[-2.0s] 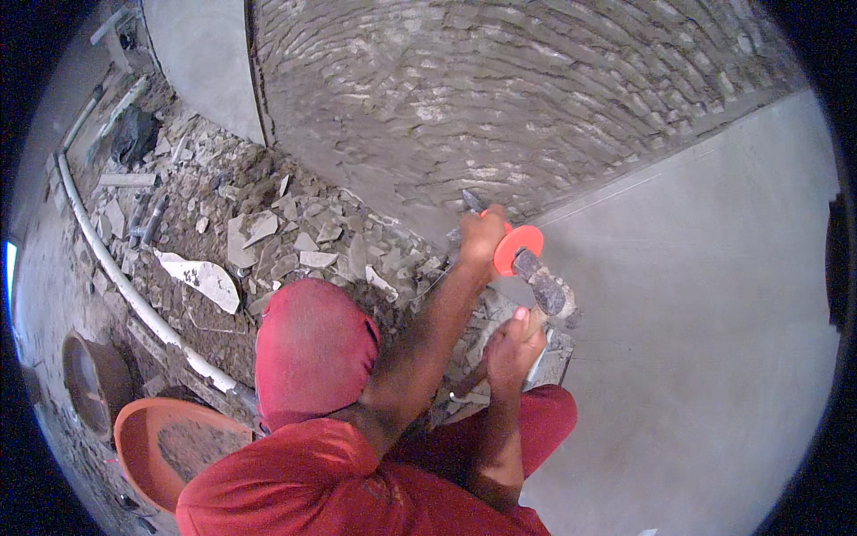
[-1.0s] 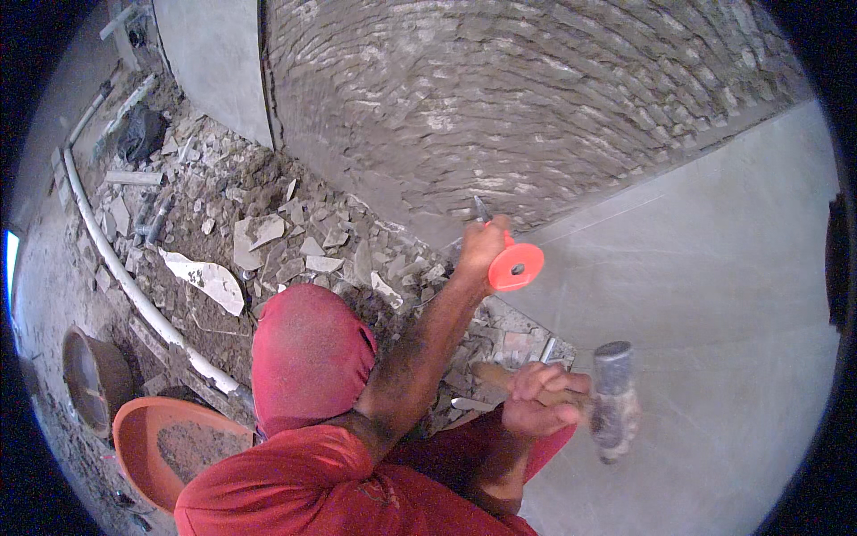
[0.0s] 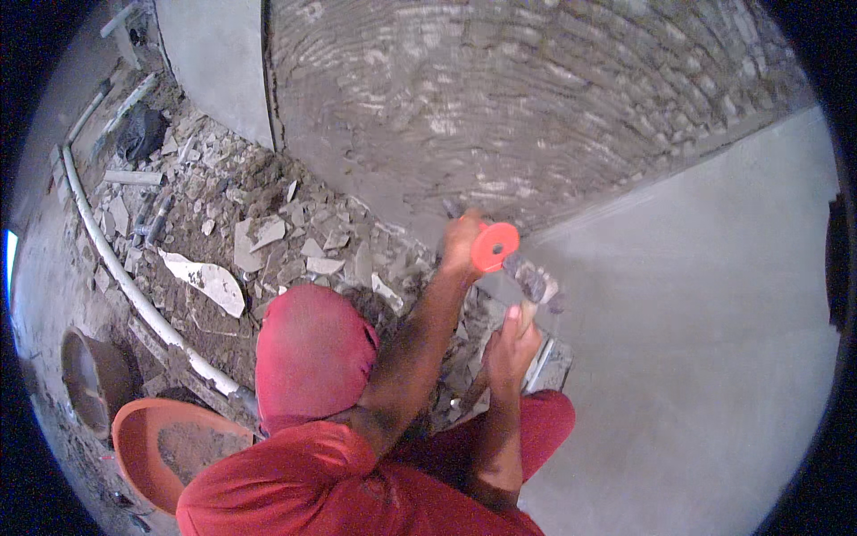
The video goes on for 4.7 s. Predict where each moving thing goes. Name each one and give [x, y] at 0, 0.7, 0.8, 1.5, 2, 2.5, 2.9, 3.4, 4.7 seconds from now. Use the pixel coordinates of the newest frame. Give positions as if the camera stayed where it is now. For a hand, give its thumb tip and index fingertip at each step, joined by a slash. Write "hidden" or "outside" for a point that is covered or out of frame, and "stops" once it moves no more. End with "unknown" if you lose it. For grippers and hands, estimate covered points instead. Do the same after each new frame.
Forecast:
chisel with orange hand guard: [483, 237] [497, 239] [496, 238] [498, 231] [495, 229] [488, 230] [485, 240] [491, 221] [490, 208]
hammer with wooden handle: [520, 326] [569, 406] [530, 359] [568, 376] [539, 358] [508, 318] [537, 351] [512, 328] [526, 305]
left hand: [487, 217]/[490, 228] [498, 213]/[499, 227] [501, 213]/[499, 229] [491, 204]/[505, 219] [491, 207]/[498, 221] [499, 214]/[490, 217] [491, 222]/[488, 222] [495, 202]/[494, 216] [485, 182]/[489, 196]
right hand: [518, 312]/[507, 331] [545, 401]/[533, 382] [503, 343]/[504, 353] [563, 366]/[527, 365] [532, 338]/[511, 349] [509, 310]/[501, 323] [543, 348]/[518, 351] [499, 322]/[489, 343] [528, 300]/[512, 320]

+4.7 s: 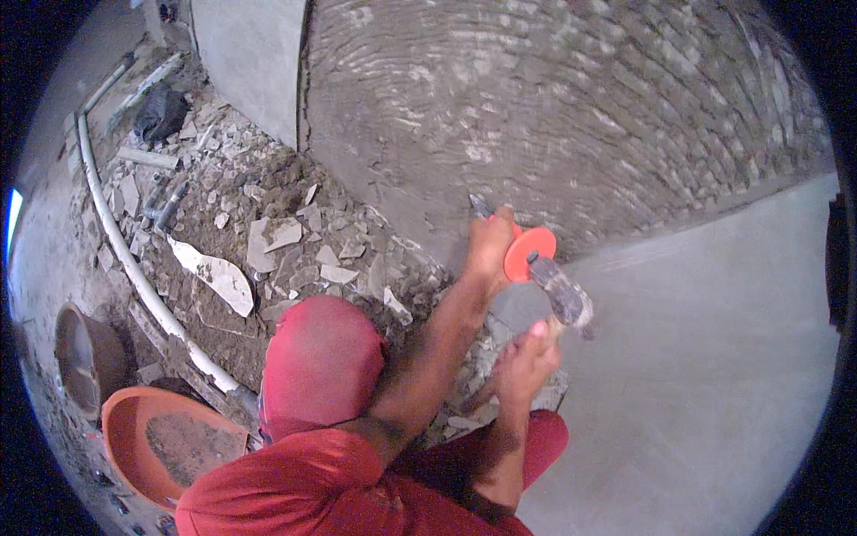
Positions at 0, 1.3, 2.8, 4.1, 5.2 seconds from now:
chisel with orange hand guard: [514, 239] [502, 239] [495, 227] [483, 229] [508, 247]
hammer with wooden handle: [540, 336] [540, 336] [518, 320] [524, 298] [546, 378]
left hand: [512, 212]/[514, 227] [499, 211]/[506, 222] [496, 200]/[500, 210] [481, 209]/[489, 221] [507, 217]/[509, 236]
right hand: [542, 332]/[524, 349] [533, 332]/[524, 345] [550, 317]/[526, 332] [509, 288]/[507, 299] [553, 374]/[521, 384]

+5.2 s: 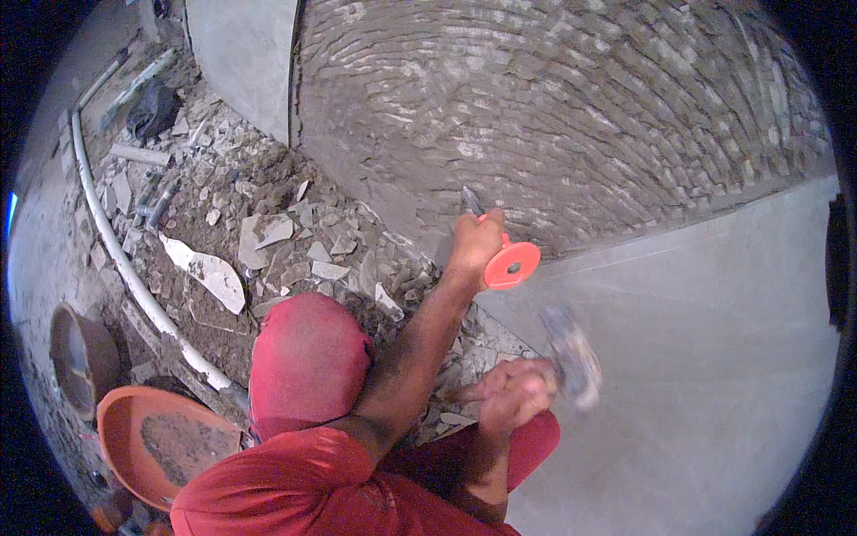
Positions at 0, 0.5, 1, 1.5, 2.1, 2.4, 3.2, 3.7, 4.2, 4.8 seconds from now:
chisel with orange hand guard: [499, 244] [502, 239] [502, 238] [496, 237] [491, 235] [484, 232] [482, 229] [474, 227] [458, 275] [456, 304]
hammer with wooden handle: [537, 375] [544, 379] [516, 331] [534, 340] [519, 347] [535, 366] [541, 356] [498, 313] [547, 390] [547, 400]
left hand: [498, 213]/[500, 233] [500, 212]/[505, 229] [501, 212]/[503, 226] [499, 216]/[500, 231] [487, 210]/[490, 222] [482, 208]/[483, 221] [500, 231]/[481, 217] [498, 240]/[476, 218] [446, 250]/[458, 257] [477, 296]/[456, 298]
right hand: [544, 371]/[512, 382] [544, 371]/[517, 362] [535, 338]/[512, 343] [535, 323]/[510, 340] [517, 321]/[502, 334] [534, 349]/[504, 356] [533, 335]/[513, 341] [487, 305]/[483, 321] [557, 377]/[534, 389] [569, 379]/[551, 390]

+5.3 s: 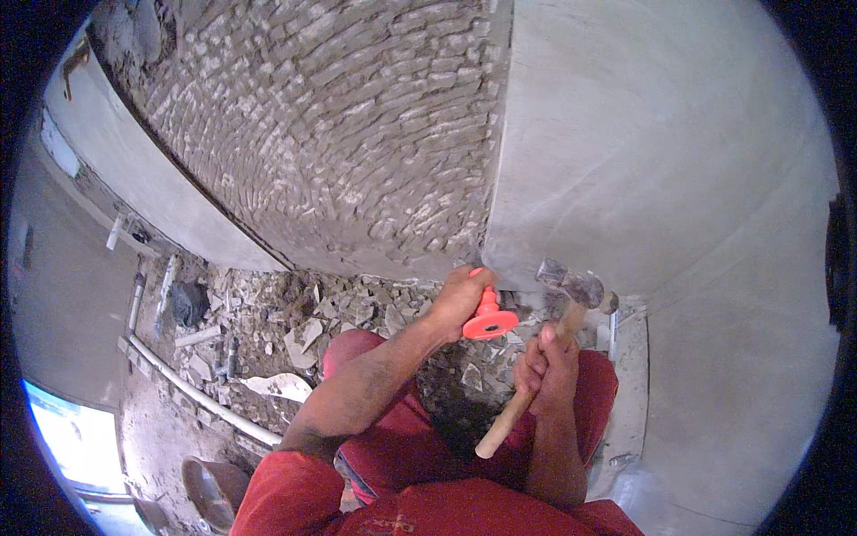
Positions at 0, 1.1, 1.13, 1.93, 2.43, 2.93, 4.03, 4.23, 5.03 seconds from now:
chisel with orange hand guard: [486, 304] [474, 223] [472, 217] [468, 363] [470, 367] [361, 20] outside outside hidden
hammer with wooden handle: [554, 347] [536, 351] [536, 351] [508, 361] [514, 357] [668, 310] hidden hidden hidden
left hand: [496, 277]/[494, 286] [489, 219]/[488, 200] [486, 213]/[486, 193] [468, 340]/[480, 343] [481, 390]/[484, 363] [402, 37]/[406, 12] unknown
right hand: [551, 326]/[544, 347] [539, 338]/[531, 353] [539, 338]/[532, 352] [475, 356]/[484, 358] [490, 353]/[491, 358] [684, 304]/[659, 265] unknown

